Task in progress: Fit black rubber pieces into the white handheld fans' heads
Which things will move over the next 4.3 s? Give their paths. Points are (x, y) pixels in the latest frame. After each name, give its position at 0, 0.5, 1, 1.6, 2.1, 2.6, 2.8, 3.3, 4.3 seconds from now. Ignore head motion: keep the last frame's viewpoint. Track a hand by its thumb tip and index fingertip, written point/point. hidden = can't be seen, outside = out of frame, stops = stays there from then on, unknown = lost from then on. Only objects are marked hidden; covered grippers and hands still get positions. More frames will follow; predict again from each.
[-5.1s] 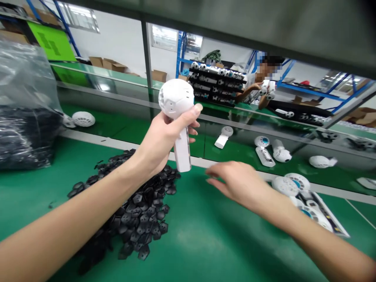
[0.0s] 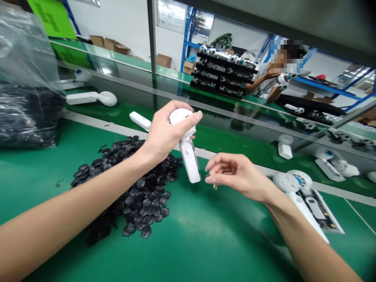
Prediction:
white handheld fan: (186, 142) (203, 179) (203, 182) (200, 184) (196, 167) (154, 107) (159, 111) (167, 121) (203, 154)
black pentagonal rubber piece: (207, 175) (208, 155) (204, 159) hidden hidden (162, 98) (168, 104) (175, 113) hidden
left hand: (205, 115)/(192, 115) (212, 137)/(204, 145) (214, 138)/(204, 150) (217, 143)/(207, 148) (220, 125)/(205, 130) (166, 60)/(161, 64) (178, 70)/(169, 74) (187, 85)/(176, 86) (218, 136)/(214, 147)
right hand: (201, 186)/(208, 174) (206, 154)/(211, 159) (203, 160)/(208, 166) (198, 162)/(214, 164) (200, 148)/(214, 146) (172, 182)/(173, 178) (174, 182)/(176, 179) (171, 181)/(176, 179) (231, 163)/(236, 157)

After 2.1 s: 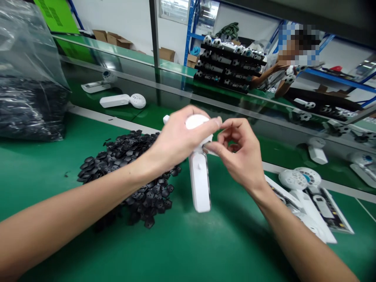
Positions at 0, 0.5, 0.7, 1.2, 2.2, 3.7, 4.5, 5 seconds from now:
white handheld fan: (199, 161) (156, 97) (161, 101) (169, 112) (207, 147) (223, 175) (199, 138) (201, 138)
black pentagonal rubber piece: hidden (163, 86) (170, 93) (178, 103) hidden hidden hidden hidden
black pentagonal rubber piece: hidden hidden hidden hidden (242, 153) hidden (203, 137) (204, 141)
black pentagonal rubber piece: hidden hidden hidden hidden hidden hidden (175, 186) (202, 175)
left hand: (225, 117)/(209, 122) (168, 42)/(162, 46) (181, 54)/(171, 59) (190, 72)/(179, 73) (223, 128)/(218, 141) (258, 186)/(251, 187) (210, 103)/(201, 125) (220, 114)/(201, 137)
right hand: (204, 142)/(218, 140) (175, 175)/(176, 172) (177, 176)/(179, 173) (174, 175)/(179, 172) (236, 156)/(242, 151) (233, 203)/(240, 181) (178, 191)/(178, 190) (189, 184)/(189, 190)

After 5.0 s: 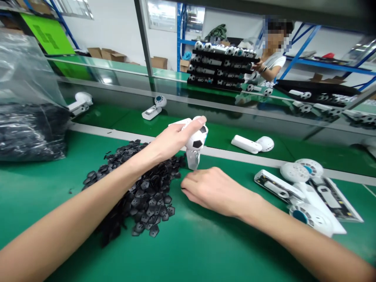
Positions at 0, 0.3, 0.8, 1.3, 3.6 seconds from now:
white handheld fan: (195, 142) (195, 149) (205, 139) (206, 127) (195, 129)
black pentagonal rubber piece: (201, 178) (221, 167) (239, 151) (226, 155) hidden
left hand: (209, 118)/(195, 141) (214, 135)/(205, 152) (221, 132)/(217, 137) (222, 143)/(220, 144) (210, 133)/(192, 137)
right hand: (189, 188)/(191, 194) (223, 168)/(220, 172) (232, 160)/(236, 153) (221, 161)/(227, 151) (221, 156)/(220, 155)

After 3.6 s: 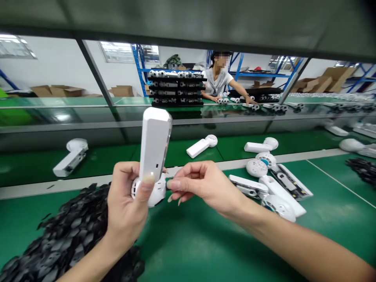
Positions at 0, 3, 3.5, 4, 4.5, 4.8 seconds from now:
white handheld fan: (153, 161) (213, 148) stops
white handheld fan: (70, 157) (114, 135) (96, 142) (107, 144) (142, 170) (155, 179)
black pentagonal rubber piece: hidden hidden hidden hidden (136, 262) (184, 231)
left hand: (155, 169)/(143, 174) (115, 122)/(109, 123) (91, 124)/(82, 129) (116, 135)/(105, 135) (139, 138)/(145, 148) (165, 152)/(161, 153)

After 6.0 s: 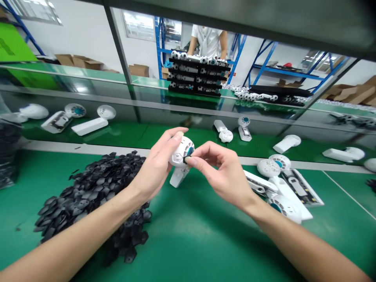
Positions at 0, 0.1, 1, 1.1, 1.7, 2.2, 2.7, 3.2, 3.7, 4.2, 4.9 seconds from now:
white handheld fan: (182, 161) (182, 160) (184, 160) (182, 162) (179, 156) (167, 154) (170, 155) (172, 161) (180, 191) (171, 196) (169, 155)
black pentagonal rubber piece: (186, 159) (188, 158) (191, 159) (191, 159) (185, 143) (172, 139) hidden hidden hidden hidden hidden
black pentagonal rubber piece: hidden hidden hidden hidden (154, 214) (151, 219) (174, 193) (185, 153) (181, 162) hidden hidden
left hand: (189, 131)/(189, 135) (188, 133)/(190, 137) (209, 164)/(194, 145) (208, 159)/(193, 144) (200, 140)/(186, 134) (186, 135)/(173, 132) (184, 134)/(178, 133) (177, 132)/(175, 132) (183, 139)/(180, 148) (186, 145)/(183, 155) (188, 136)/(176, 136)
right hand: (185, 159)/(191, 163) (186, 158)/(193, 162) (197, 161)/(192, 167) (202, 159)/(192, 163) (159, 219)/(156, 223) (156, 220)/(156, 226) (181, 194)/(174, 200) (185, 152)/(192, 154) (178, 162)/(186, 166) (169, 177)/(198, 164) (139, 246)/(145, 237)

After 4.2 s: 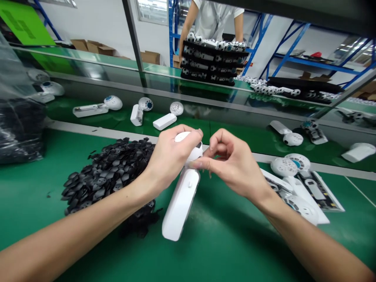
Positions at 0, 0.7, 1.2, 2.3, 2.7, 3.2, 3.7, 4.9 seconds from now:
white handheld fan: (184, 182) (183, 142) (185, 142) (176, 138) (177, 143) (173, 151) (181, 126) (189, 135)
black pentagonal rubber piece: hidden hidden hidden (206, 141) (204, 155) (191, 137) (182, 127) (193, 143)
left hand: (203, 133)/(198, 144) (205, 124)/(191, 124) (211, 128)/(195, 127) (181, 139)/(192, 125) (193, 154)/(197, 133) (206, 151)/(199, 148) (165, 87)/(188, 116) (201, 123)/(198, 139)
right hand: (184, 163)/(213, 153) (150, 224)/(156, 217) (152, 221)/(153, 232) (201, 146)/(211, 149) (192, 170)/(209, 165) (191, 170)/(213, 159) (162, 194)/(173, 189) (165, 194)/(164, 201)

